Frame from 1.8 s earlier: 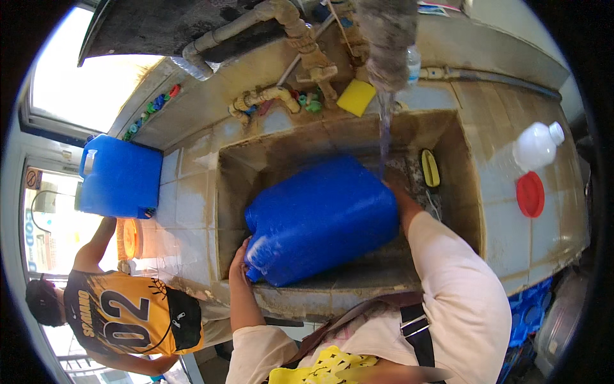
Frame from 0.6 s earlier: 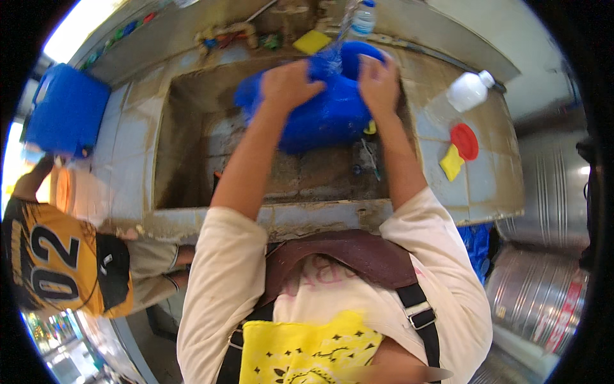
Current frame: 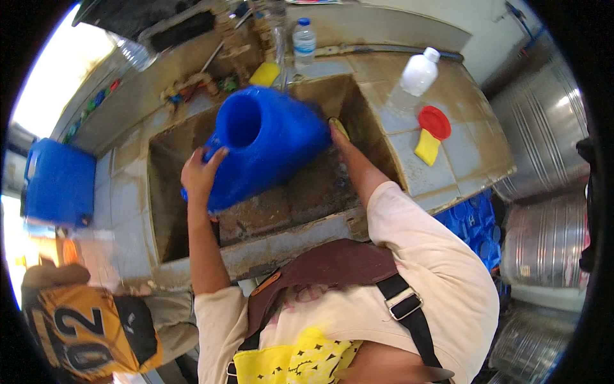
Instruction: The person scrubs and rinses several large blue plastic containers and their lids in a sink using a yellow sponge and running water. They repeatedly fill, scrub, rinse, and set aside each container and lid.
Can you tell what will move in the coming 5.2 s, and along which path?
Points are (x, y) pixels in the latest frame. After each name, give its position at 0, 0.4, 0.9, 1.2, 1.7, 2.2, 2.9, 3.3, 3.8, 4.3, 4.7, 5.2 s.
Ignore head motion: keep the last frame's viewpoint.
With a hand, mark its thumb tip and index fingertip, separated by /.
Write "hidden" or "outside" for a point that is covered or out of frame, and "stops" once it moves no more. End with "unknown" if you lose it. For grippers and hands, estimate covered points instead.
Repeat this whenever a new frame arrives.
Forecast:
large blue wide-mouth jerrycan: (264, 144) (256, 162) (219, 154) (204, 155) (243, 154) (247, 141) (232, 146) (224, 155) stops
round red lid: (434, 122) (434, 122) (434, 122) (434, 122) (434, 122) (434, 122) (434, 122) (434, 122) (399, 116) (319, 147) (297, 184) (315, 148)
small blue cap: hidden hidden hidden hidden hidden hidden (278, 107) (301, 108) (298, 114) hidden hidden hidden
left hand: (222, 148)/(207, 152) (185, 195)/(196, 182) (209, 173)/(219, 173) (211, 171)/(221, 172) (175, 167)/(184, 168) (248, 130)/(228, 122) (212, 115)/(198, 109) (290, 95)/(304, 98) (294, 97)/(299, 101) (314, 149)/(318, 157) (303, 182)/(297, 188) (318, 149)/(323, 147)
right hand: (332, 117)/(335, 126) (308, 101)/(320, 92) (152, 126)/(143, 81) (127, 165)/(111, 121) (311, 104)/(315, 94) (332, 180)/(336, 174) (273, 91)/(268, 93) (335, 109)/(338, 100) (404, 136)/(405, 131) (329, 182)/(318, 155) (339, 181)/(334, 169) (313, 138)/(316, 141)

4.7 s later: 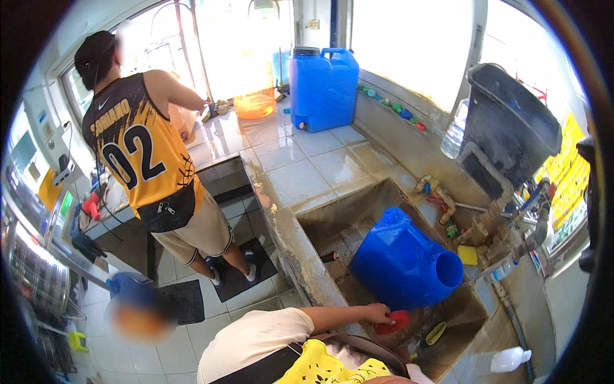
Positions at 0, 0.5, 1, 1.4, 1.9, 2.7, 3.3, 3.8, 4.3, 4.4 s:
large blue wide-mouth jerrycan: (403, 264) (403, 264) (403, 264) (403, 264) (403, 264) (403, 264) (402, 254) (434, 294) stops
round red lid: (392, 322) (427, 324) (455, 313) (469, 289) (462, 268) (443, 293) (364, 303) (365, 275) (418, 257) (431, 254)
yellow sponge with green scouring side: hidden hidden (435, 359) outside stops
small blue cap: hidden hidden hidden hidden hidden hidden hidden (357, 275) (391, 254) (393, 252)
left hand: (392, 324)/(385, 320) (423, 325)/(425, 328) (453, 308)/(450, 311) (463, 280)/(464, 287) (450, 272)/(450, 275) (431, 299)/(432, 302) (381, 299)/(379, 294) (373, 262)/(368, 264) (406, 236)/(415, 240) (423, 225)/(435, 233)
right hand: (396, 351)/(404, 342) (432, 318)/(430, 321) (452, 352)/(450, 348) (462, 335)/(467, 328) (463, 266)/(476, 263) (448, 292)/(455, 287) (427, 273)/(439, 274) (440, 347)/(436, 348) (445, 337)/(441, 341) (444, 336)/(440, 341)

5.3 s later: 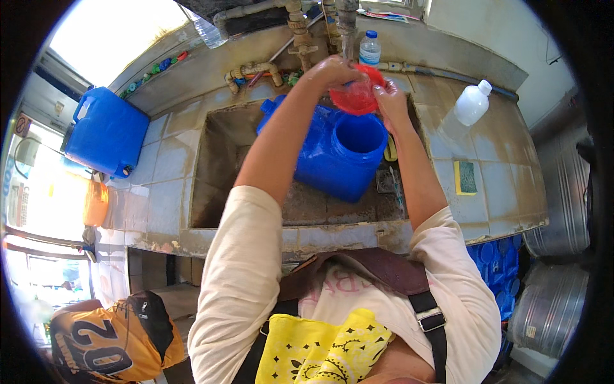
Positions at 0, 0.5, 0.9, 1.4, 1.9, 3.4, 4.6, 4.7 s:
large blue wide-mouth jerrycan: (331, 152) (331, 152) (331, 152) (331, 152) (331, 152) (314, 147) (266, 117) (265, 116)
round red lid: (357, 90) (395, 138) (396, 153) (399, 154) (403, 152) (399, 150) (341, 180) (338, 180)
small blue cap: (263, 123) (264, 109) (265, 108) (268, 105) (270, 110) (241, 126) (362, 117) (362, 118)
left hand: (364, 78)/(353, 76) (272, 95)/(260, 105) (267, 103)/(262, 106) (274, 92)/(269, 98) (276, 98)/(271, 104) (263, 117)/(282, 111) (365, 148)/(353, 142) (363, 147)/(351, 140)
right hand: (378, 85)/(377, 77) (401, 142)/(405, 133) (404, 159)/(407, 149) (408, 159)/(411, 150) (411, 153)/(418, 146) (394, 146)/(378, 152) (342, 156)/(341, 154) (336, 154)/(335, 151)

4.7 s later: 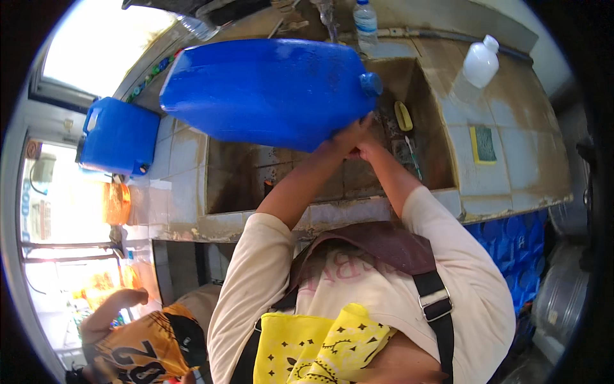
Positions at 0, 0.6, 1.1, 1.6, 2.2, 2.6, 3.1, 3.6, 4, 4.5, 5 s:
large blue wide-mouth jerrycan: (269, 93) (235, 76) (235, 78) (256, 82) (223, 83) (200, 68) (189, 70) (181, 87) (186, 90) (120, 157) (144, 116)
round red lid: (354, 152) (370, 138) (385, 126) (385, 122) (386, 118) (386, 112) (378, 115) (357, 129) (302, 86) (235, 79) (162, 40)
small blue cap: (371, 85) (361, 100) (358, 107) (357, 105) (356, 103) (317, 106) (292, 83) (322, 79) (167, 30) (108, 90) hidden
left hand: (376, 116)/(363, 110) (341, 101)/(329, 95) (335, 102)/(323, 94) (326, 106)/(314, 97) (328, 104)/(316, 93) (307, 109)/(298, 90) (291, 103)/(281, 93) (301, 90)/(291, 81) (263, 46)/(248, 40) (168, 58)/(163, 60) (118, 72)/(117, 72)
right hand: (349, 125)/(349, 122) (354, 121)/(350, 116) (397, 131)/(391, 119) (373, 124)/(381, 115) (406, 108)/(389, 105) (405, 107)/(385, 103) (396, 109)/(378, 107) (361, 123)/(356, 117) (300, 108)/(310, 77) (248, 102)/(233, 66) (365, 164)/(365, 156)

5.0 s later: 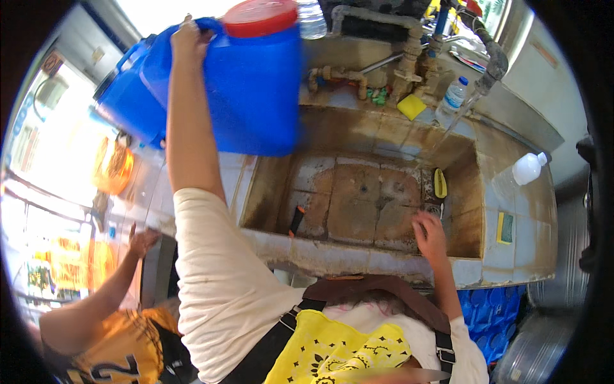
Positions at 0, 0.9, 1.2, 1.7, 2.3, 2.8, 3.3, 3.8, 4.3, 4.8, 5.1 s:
large blue wide-mouth jerrycan: (235, 86) (175, 93) stops
round red lid: (260, 16) hidden hidden hidden hidden hidden (119, 77) stops
blue jerrycan with light blue lid: hidden (415, 353) (415, 353) (398, 348) (422, 320) (443, 230) (414, 166) (392, 170) stops
blue jerrycan with dark blue lid: hidden (433, 351) (433, 351) (433, 351) (423, 349) (472, 368) (558, 289) (551, 214) stops
left hand: (200, 21)/(195, 21) (281, 172)/(278, 165) (310, 187)/(305, 182) (409, 329)/(403, 329) (422, 334)/(414, 329) (335, 252)/(323, 202) (397, 159)/(385, 132) (366, 125)/(355, 120) (265, 135)/(243, 132) (299, 104)/(289, 96) (247, 148)/(243, 145)
right hand: (418, 224)/(419, 217) (448, 242)/(457, 234) (396, 366)/(394, 367) (399, 355)/(400, 355) (411, 356)/(416, 356) outside (541, 324)/(541, 326) (550, 233)/(551, 238) (486, 272)/(490, 270) (470, 270)/(476, 264) (399, 276)/(406, 255)

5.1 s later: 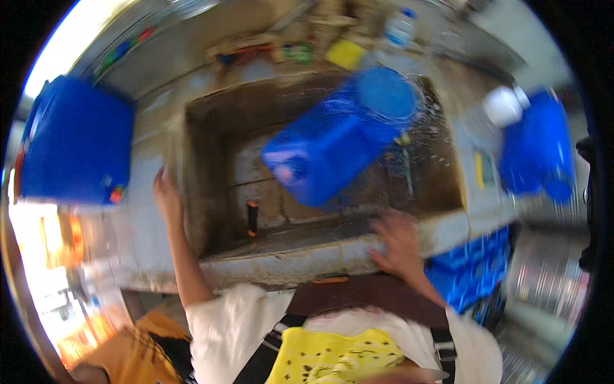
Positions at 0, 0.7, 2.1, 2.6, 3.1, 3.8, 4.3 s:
yellow sponge with green scouring side: (485, 170) (465, 171) (386, 100) (394, 103) (401, 106) (417, 171) (400, 184)
blue jerrycan with light blue lid: (338, 139) (337, 149) (336, 169) (335, 145) (324, 157) (334, 160) (328, 166)
blue plastic seal strip: hidden (338, 82) hidden (422, 103) (418, 149) (406, 207) (406, 207)
left hand: (167, 172)/(164, 167) (320, 130)/(328, 109) (343, 128)/(333, 135) (332, 81)/(318, 90) (390, 111)/(361, 68) (394, 139)/(394, 90) (355, 106)/(323, 111)
right hand: (379, 250)/(380, 226) (459, 170)/(470, 159) (380, 112)/(365, 106) (418, 195)/(412, 189) (389, 93)/(389, 84) (393, 163)/(404, 112) (383, 173)/(392, 124)

